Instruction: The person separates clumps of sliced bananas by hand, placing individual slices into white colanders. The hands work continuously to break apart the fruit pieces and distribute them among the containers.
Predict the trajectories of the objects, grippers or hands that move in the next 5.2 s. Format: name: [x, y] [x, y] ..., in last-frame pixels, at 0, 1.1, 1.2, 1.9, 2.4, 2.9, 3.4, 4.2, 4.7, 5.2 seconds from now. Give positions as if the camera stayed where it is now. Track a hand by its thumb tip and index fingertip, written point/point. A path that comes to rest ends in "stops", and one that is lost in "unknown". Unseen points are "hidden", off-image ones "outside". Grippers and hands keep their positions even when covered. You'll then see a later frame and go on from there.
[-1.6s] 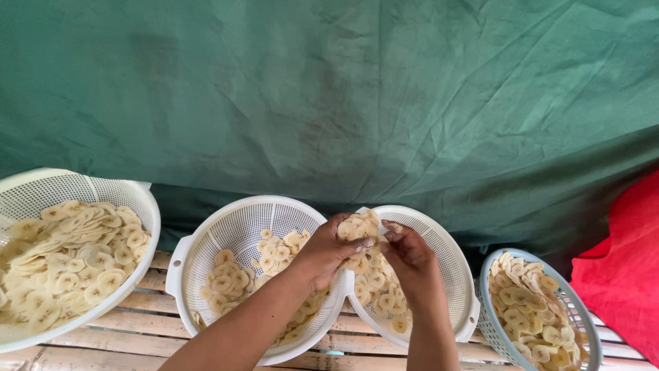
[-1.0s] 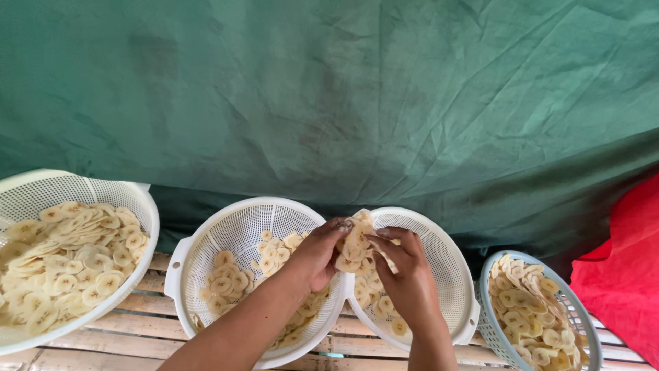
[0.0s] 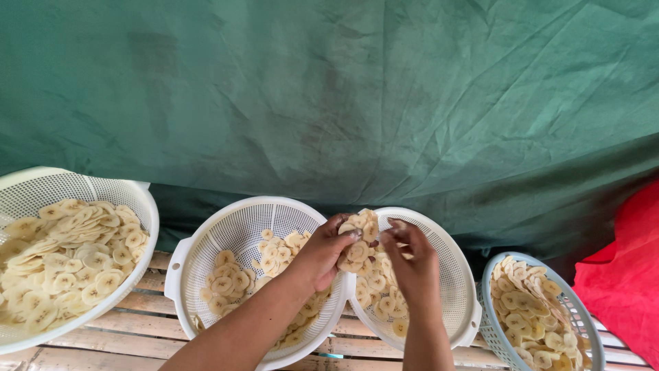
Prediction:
clump of banana slices: [359, 238] [355, 229] [354, 229] [353, 231] [356, 231] [351, 228] [345, 219] [353, 220] [351, 218] [355, 223]
left hand: [357, 233]/[363, 222] [346, 240]/[358, 211] [345, 242]/[357, 211] [358, 242]/[357, 215] [361, 244]/[361, 217] [355, 239]/[354, 214] [350, 236]/[345, 205] [363, 241]/[357, 207] [360, 239]/[355, 205] [363, 245]/[363, 211]
right hand: [383, 238]/[390, 226] [361, 253]/[365, 240] [366, 248]/[367, 237] [377, 245]/[376, 239] [390, 242]/[392, 234] [366, 261]/[372, 236] [395, 243]/[399, 235] [393, 242]/[393, 236] [419, 239]/[416, 231] [396, 248]/[393, 239]

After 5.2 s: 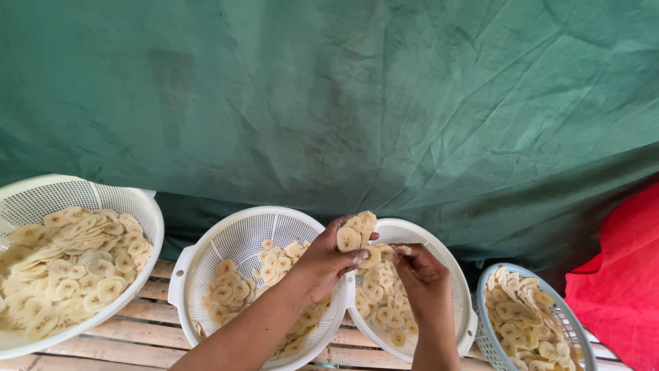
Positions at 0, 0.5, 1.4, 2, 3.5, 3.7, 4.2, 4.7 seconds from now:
clump of banana slices: [356, 233] [351, 230] [351, 227] [349, 228] [358, 244] [359, 246] [360, 255] [360, 257]
left hand: [364, 255]/[364, 221] [359, 249]/[357, 220] [362, 246]/[356, 217] [364, 238]/[353, 222] [365, 251]/[369, 242] [366, 251]/[369, 243] [370, 268]/[373, 256] [371, 273]/[375, 261]
right hand: [396, 258]/[393, 249] [405, 261]/[407, 252] [378, 258]/[376, 247] [379, 256]/[379, 245] [377, 254]/[376, 237] [386, 256]/[384, 242] [380, 271]/[374, 254] [408, 250]/[407, 237]

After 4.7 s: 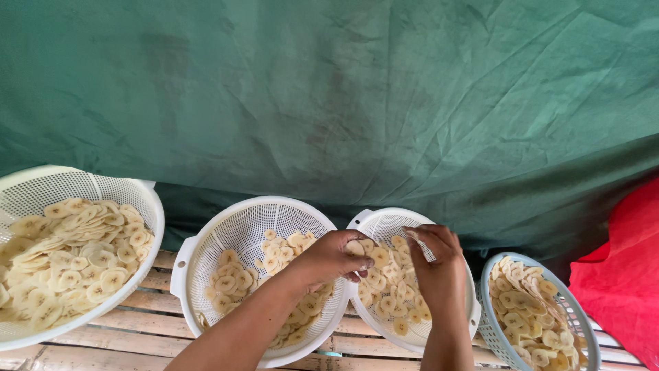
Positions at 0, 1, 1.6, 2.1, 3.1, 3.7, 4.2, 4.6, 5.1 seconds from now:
clump of banana slices: [360, 247] [361, 242] [361, 239] [365, 240] [353, 217] [364, 217] [360, 221] [361, 224] [355, 222]
left hand: [372, 263]/[375, 252] [363, 249]/[368, 236] [360, 253]/[370, 234] [356, 260]/[376, 228] [339, 234]/[358, 197] [348, 225]/[364, 206] [348, 226]/[365, 206] [346, 230]/[365, 208] [343, 231]/[353, 208]
right hand: [409, 240]/[408, 226] [379, 261]/[376, 242] [378, 261]/[377, 242] [417, 236]/[416, 227] [407, 226]/[413, 214] [354, 236]/[367, 217] [361, 239]/[372, 218] [363, 240]/[371, 222] [387, 233]/[391, 221]

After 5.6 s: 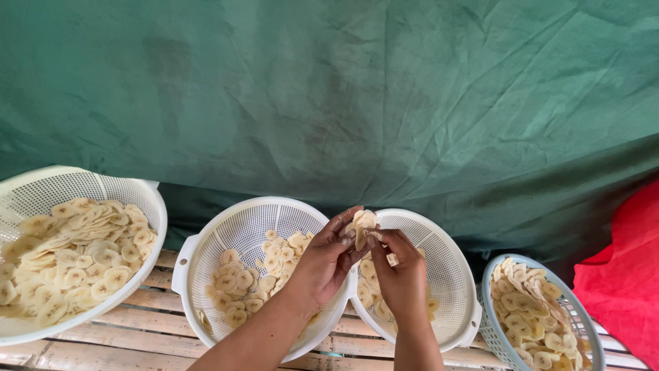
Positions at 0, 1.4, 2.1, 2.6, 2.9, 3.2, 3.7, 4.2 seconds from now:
clump of banana slices: [362, 226] [369, 236] [353, 223] [360, 235] [359, 228] [362, 236] [357, 236] [350, 234]
left hand: [351, 235]/[362, 210] [363, 244]/[371, 225] [342, 230]/[346, 210] [362, 245]/[362, 219] [354, 235]/[355, 218] [358, 239]/[360, 226] [346, 233]/[359, 228] [336, 227]/[352, 220]
right hand: [369, 243]/[369, 231] [375, 243]/[385, 226] [392, 243]/[394, 232] [366, 237]/[382, 230] [389, 239]/[390, 231] [397, 239]/[400, 226] [405, 231]/[407, 226] [408, 230]/[412, 224]

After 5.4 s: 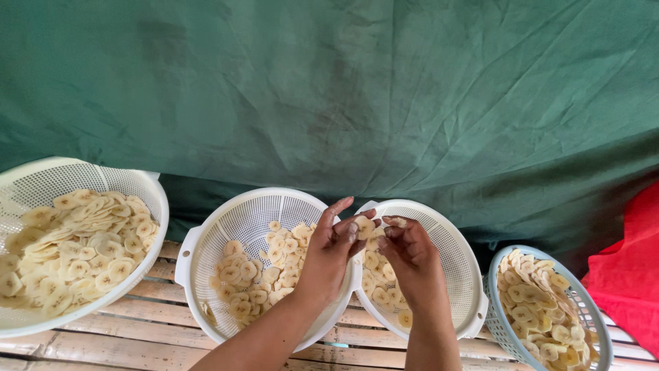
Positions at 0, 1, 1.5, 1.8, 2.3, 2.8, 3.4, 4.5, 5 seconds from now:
clump of banana slices: hidden hidden hidden hidden hidden [300, 263] [304, 266] [335, 229] [351, 227]
left hand: [353, 226]/[352, 202] [354, 225]/[364, 227] [357, 227]/[368, 227] [355, 227]/[365, 226] [364, 221]/[369, 220] [294, 261]/[283, 263] [311, 283]/[296, 268] [333, 236]/[338, 216] [356, 237]/[359, 220]
right hand: [380, 242]/[386, 225] [377, 240]/[378, 228] [372, 244]/[380, 235] [377, 246]/[382, 239] [399, 243]/[401, 231] [430, 229]/[440, 215] [344, 245]/[347, 228] [365, 235]/[361, 223] [424, 225]/[418, 220]

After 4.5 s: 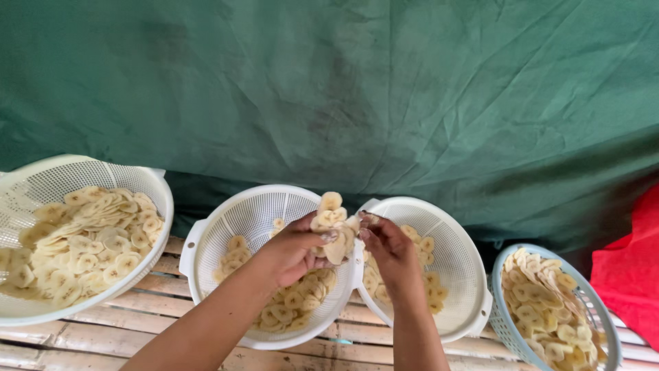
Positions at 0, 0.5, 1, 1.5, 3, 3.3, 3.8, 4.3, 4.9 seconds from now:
clump of banana slices: [334, 226] [350, 224] [362, 251] [363, 254] [356, 245] [357, 243] [364, 263] [351, 234] [354, 229]
left hand: [331, 233]/[338, 213] [355, 234]/[358, 217] [368, 262]/[370, 238] [369, 263]/[369, 235] [355, 239]/[363, 228] [356, 244]/[363, 226] [369, 261]/[377, 247] [341, 216]/[359, 215] [349, 236]/[360, 212]
right hand: [364, 232]/[360, 220] [423, 221]/[417, 217] [380, 231]/[378, 219] [419, 220]/[418, 211] [400, 231]/[401, 223] [395, 227]/[395, 219] [385, 234]/[383, 219] [368, 245]/[369, 230] [394, 233]/[401, 221]

